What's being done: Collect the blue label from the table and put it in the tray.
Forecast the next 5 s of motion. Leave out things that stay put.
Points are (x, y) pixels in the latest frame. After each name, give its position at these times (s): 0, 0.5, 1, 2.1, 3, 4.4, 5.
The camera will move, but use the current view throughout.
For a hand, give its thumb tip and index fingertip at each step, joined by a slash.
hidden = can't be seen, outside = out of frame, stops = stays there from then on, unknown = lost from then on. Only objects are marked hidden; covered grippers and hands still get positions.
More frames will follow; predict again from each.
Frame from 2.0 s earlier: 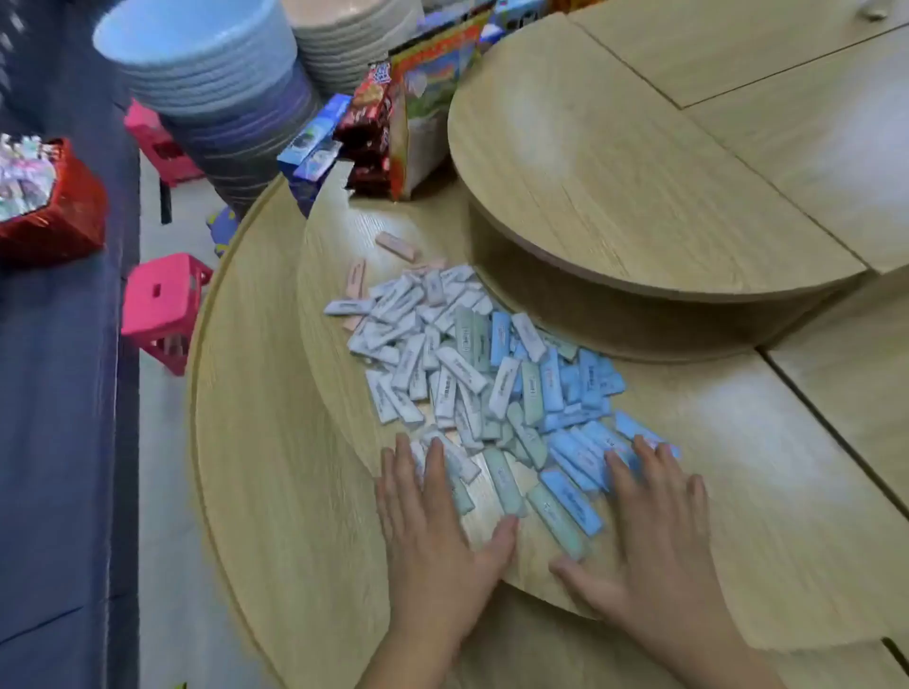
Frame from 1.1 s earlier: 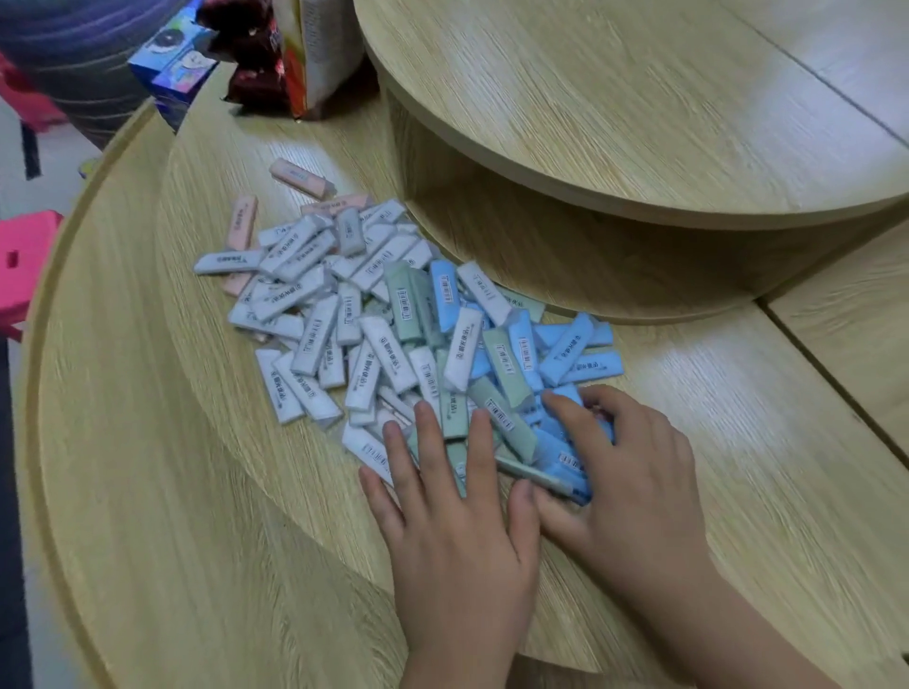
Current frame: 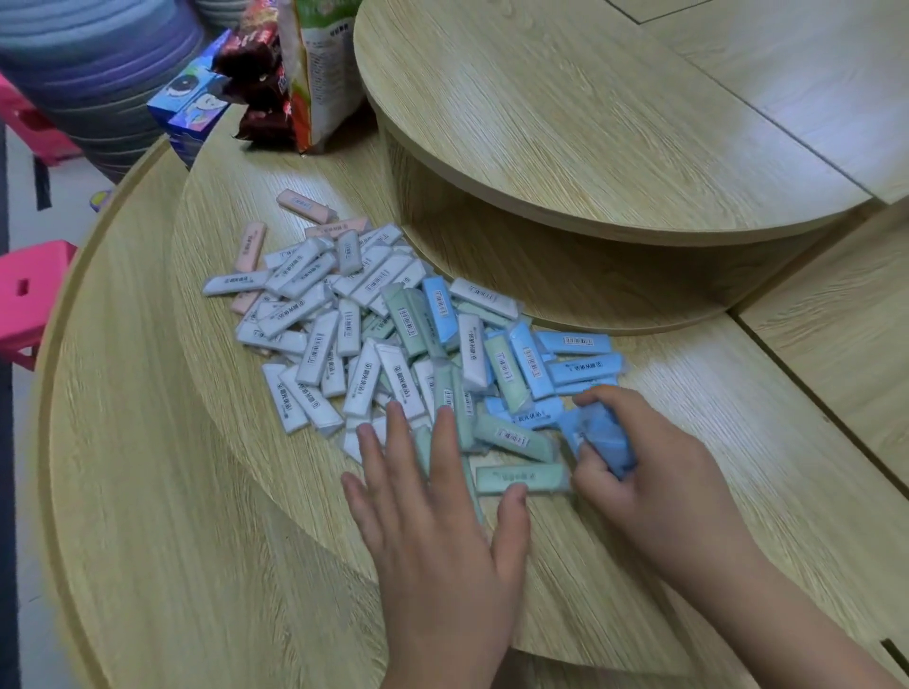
bunch of blue labels: (599, 435) (505, 392) (463, 398) (483, 392) (550, 390) (391, 362) (234, 342)
left hand: (523, 487)/(457, 410) (551, 406)/(567, 385) (482, 381)/(502, 393) (530, 390)/(527, 389) (604, 440)/(585, 394) (443, 367)/(438, 368) (283, 348)/(294, 346)
right hand: (575, 455)/(570, 406) (491, 427)/(496, 325) (562, 403)/(566, 329) (563, 427)/(565, 381) (548, 390)/(552, 350) (497, 356)/(501, 318) (349, 378)/(478, 291)

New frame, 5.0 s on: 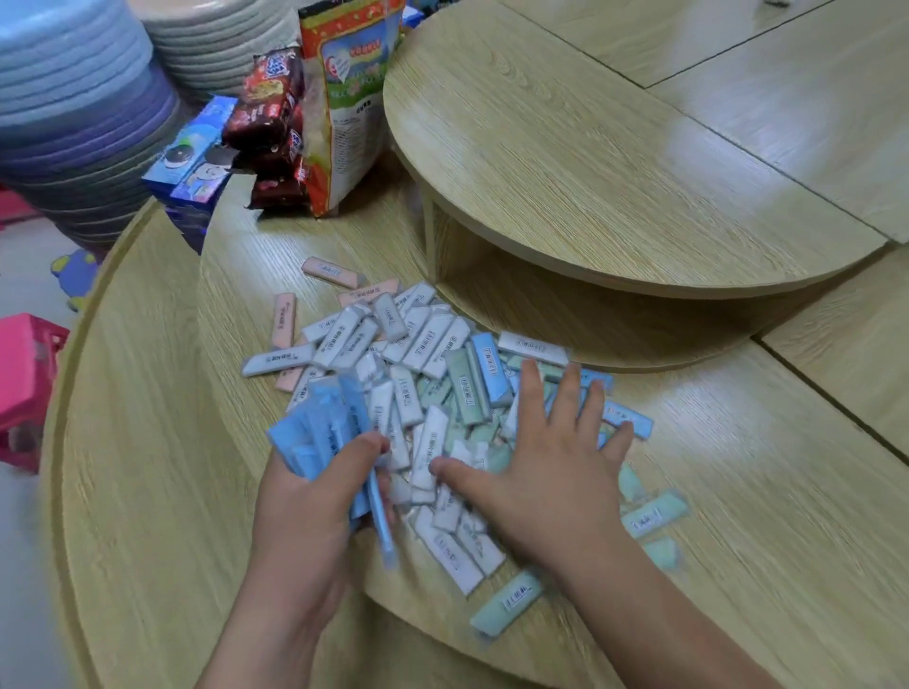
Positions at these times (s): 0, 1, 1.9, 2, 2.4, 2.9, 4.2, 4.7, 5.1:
bunch of blue labels: (330, 438) (358, 405) (370, 398) (368, 398) (361, 396) (380, 394) (405, 392) (827, 515) outside
bunch of white and green labels: hidden (462, 384) (436, 382) (433, 381) (431, 392) (439, 390) (546, 368) outside outside
left hand: (375, 436)/(373, 427) (393, 413)/(396, 410) (410, 410)/(415, 409) (408, 410)/(412, 410) (397, 410)/(405, 412) (412, 407)/(421, 408) (454, 401)/(464, 407) outside/(842, 537) outside
right hand: (435, 453)/(539, 347) (403, 444)/(449, 363) (416, 423)/(426, 354) (415, 419)/(423, 347) (424, 432)/(428, 371) (415, 436)/(426, 376) (529, 407)/(525, 326) outside outside

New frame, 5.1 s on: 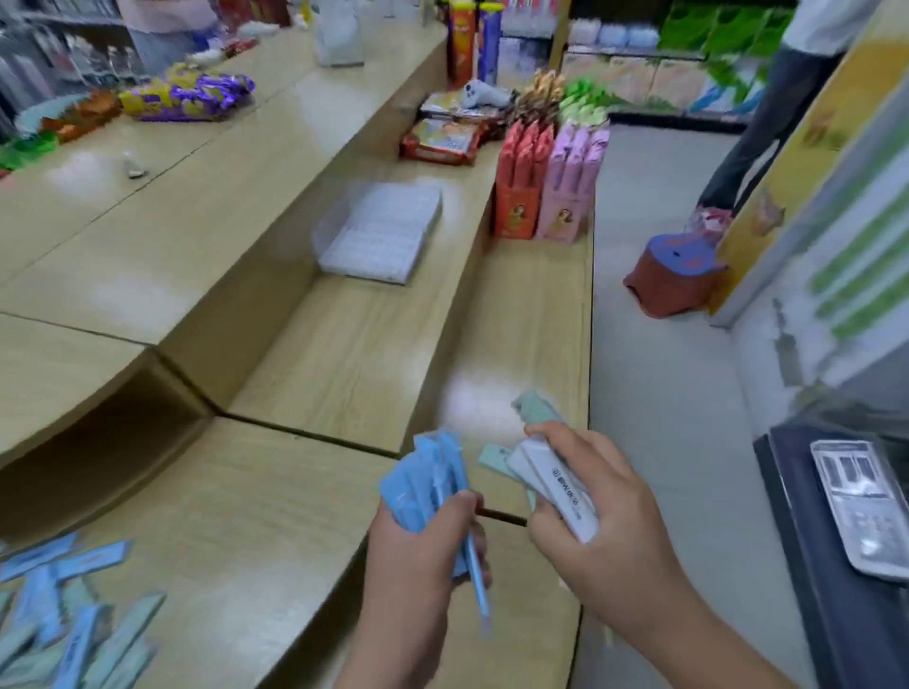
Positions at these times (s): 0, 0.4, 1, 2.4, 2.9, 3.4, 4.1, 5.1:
bunch of blue labels: (426, 486) (514, 377) (361, 312) (317, 324) hidden hidden hidden hidden
bunch of white and green labels: (548, 472) (626, 359) (423, 277) (336, 307) (330, 301) (326, 273) stops
blue label: hidden hidden hidden hidden (325, 320) (340, 247) (388, 149) (327, 231)
blue label: hidden hidden hidden hidden (324, 379) (321, 347) (374, 191) (326, 254)
left hand: (474, 503)/(465, 496) (559, 382)/(543, 390) (386, 303)/(376, 309) (315, 334)/(278, 330) (323, 354)/(294, 370) (319, 322)/(310, 320) (369, 180)/(368, 173) (334, 238)/(332, 235)
right hand: (537, 514)/(512, 445) (630, 383)/(613, 326) (428, 280)/(403, 251) (337, 295)/(322, 295) (342, 331)/(321, 317) (341, 246)/(331, 250) (389, 148)/(383, 136) (327, 221)/(318, 225)

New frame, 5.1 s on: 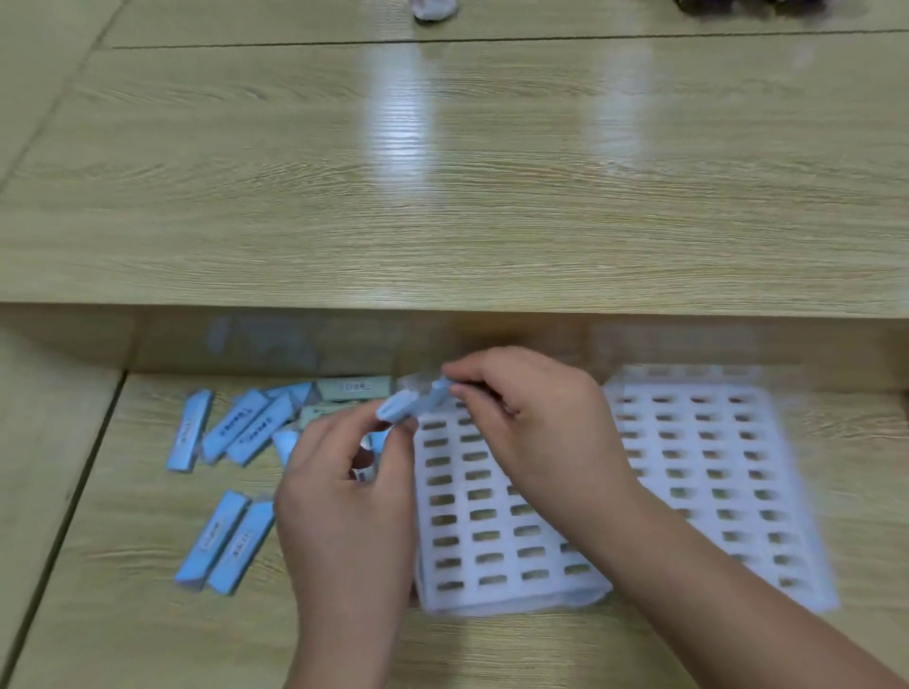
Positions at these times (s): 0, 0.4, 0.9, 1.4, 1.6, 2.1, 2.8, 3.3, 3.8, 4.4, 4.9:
blue label: (435, 393) (454, 389) stops
blue label: (398, 406) (417, 400) (453, 399) (462, 400) stops
blue label: (287, 446) (287, 446) (287, 446) (287, 446) (287, 446) (289, 450) (419, 426) (469, 418) stops
blue label: (212, 540) (212, 540) (212, 540) (212, 540) (212, 540) (216, 513) (259, 494) (388, 462) (439, 432) (474, 430) (467, 432)
left hand: (408, 422)/(411, 416) (417, 412)/(416, 407) (429, 426)/(430, 400) (430, 423)/(440, 395) (414, 440)/(418, 416) (217, 522)/(212, 497) (267, 478)/(257, 457) (373, 447)/(368, 425) (404, 436)/(396, 420) (434, 484)/(435, 438) (430, 480)/(433, 424)
right hand: (458, 383)/(444, 366) (473, 393)/(427, 357) (465, 398)/(457, 380) (491, 409)/(469, 391) (502, 416)/(473, 383) (251, 472)/(280, 431) (425, 424)/(399, 405) (486, 422)/(479, 405) (476, 440)/(481, 419) (499, 436)/(495, 420) (486, 438)/(480, 428)

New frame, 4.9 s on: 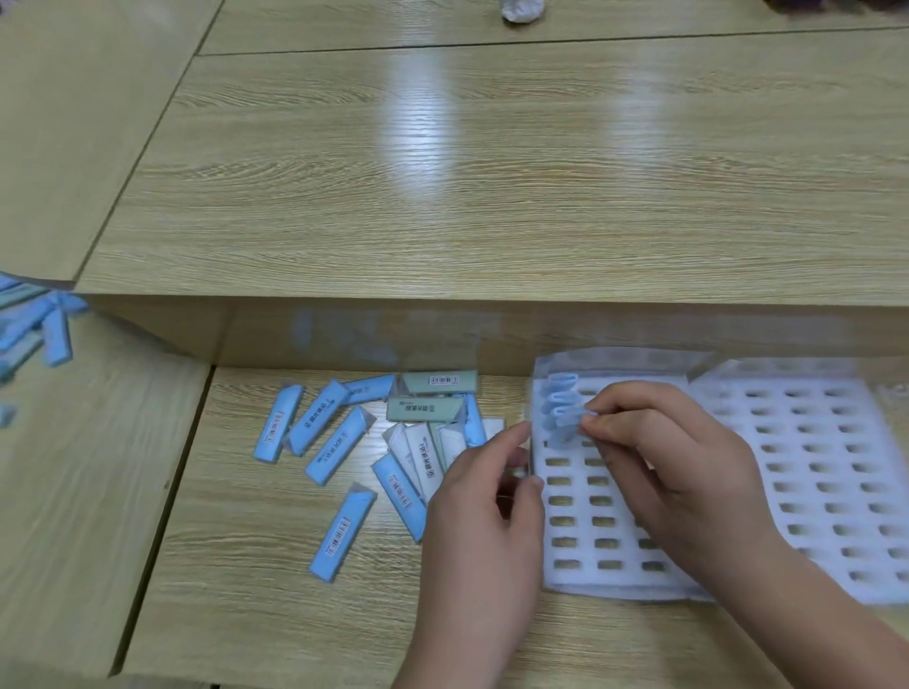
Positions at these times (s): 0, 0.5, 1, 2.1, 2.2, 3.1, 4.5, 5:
blue label: (342, 533) (342, 533) (345, 516) (564, 472) (558, 460) (571, 448) (565, 469) (565, 469)
blue label: (401, 494) (401, 494) (387, 475) (626, 463) (597, 463) (565, 448) stops
left hand: (534, 470)/(534, 415) (513, 468)/(514, 426) (363, 519)/(342, 497) (556, 467)/(567, 458) (548, 468)/(559, 456) (555, 458)/(577, 446) (270, 417)/(261, 398) (265, 424)/(258, 407)
right hand: (599, 427)/(595, 418) (586, 438)/(576, 421) (385, 536)/(396, 495) (638, 473)/(643, 438) (619, 466)/(612, 433) (618, 452)/(593, 440) (338, 437)/(343, 396) (367, 461)/(371, 422)

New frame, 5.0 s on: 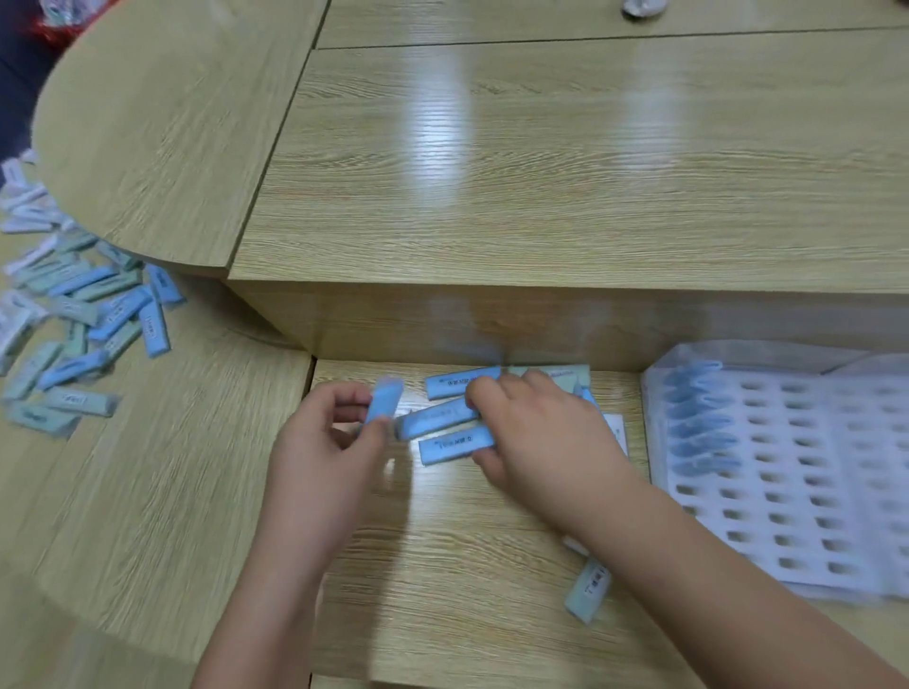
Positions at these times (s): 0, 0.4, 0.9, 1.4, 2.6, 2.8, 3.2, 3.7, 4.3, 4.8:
blue label: (382, 405) (526, 443) (722, 485) (716, 509) stops
blue label: (436, 418) (601, 473) (805, 488) (713, 477) (707, 487) stops
blue label: (456, 445) (456, 445) (456, 445) (456, 445) (391, 429) (373, 422) (583, 465) (720, 535) (722, 526) (713, 525)
blue label: (462, 382) (462, 382) (462, 382) (462, 382) (442, 401) (445, 409) (772, 432) (892, 548) (767, 558) (750, 555)
left hand: (383, 416)/(381, 398) (527, 444)/(547, 428) (726, 507)/(762, 483) (712, 518)/(717, 501) (384, 447)/(378, 445) (360, 444)/(364, 438) (569, 490)/(554, 455) (714, 551)/(732, 519) (735, 551)/(756, 516) (681, 545)/(718, 515)
right hand: (479, 455)/(484, 416) (636, 483)/(610, 461) (832, 502)/(839, 467) (755, 493)/(730, 464) (462, 423)/(471, 407) (454, 420)/(462, 411) (801, 456)/(822, 421) (896, 546)/(893, 504) (792, 580)/(755, 541) (767, 563)/(748, 531)

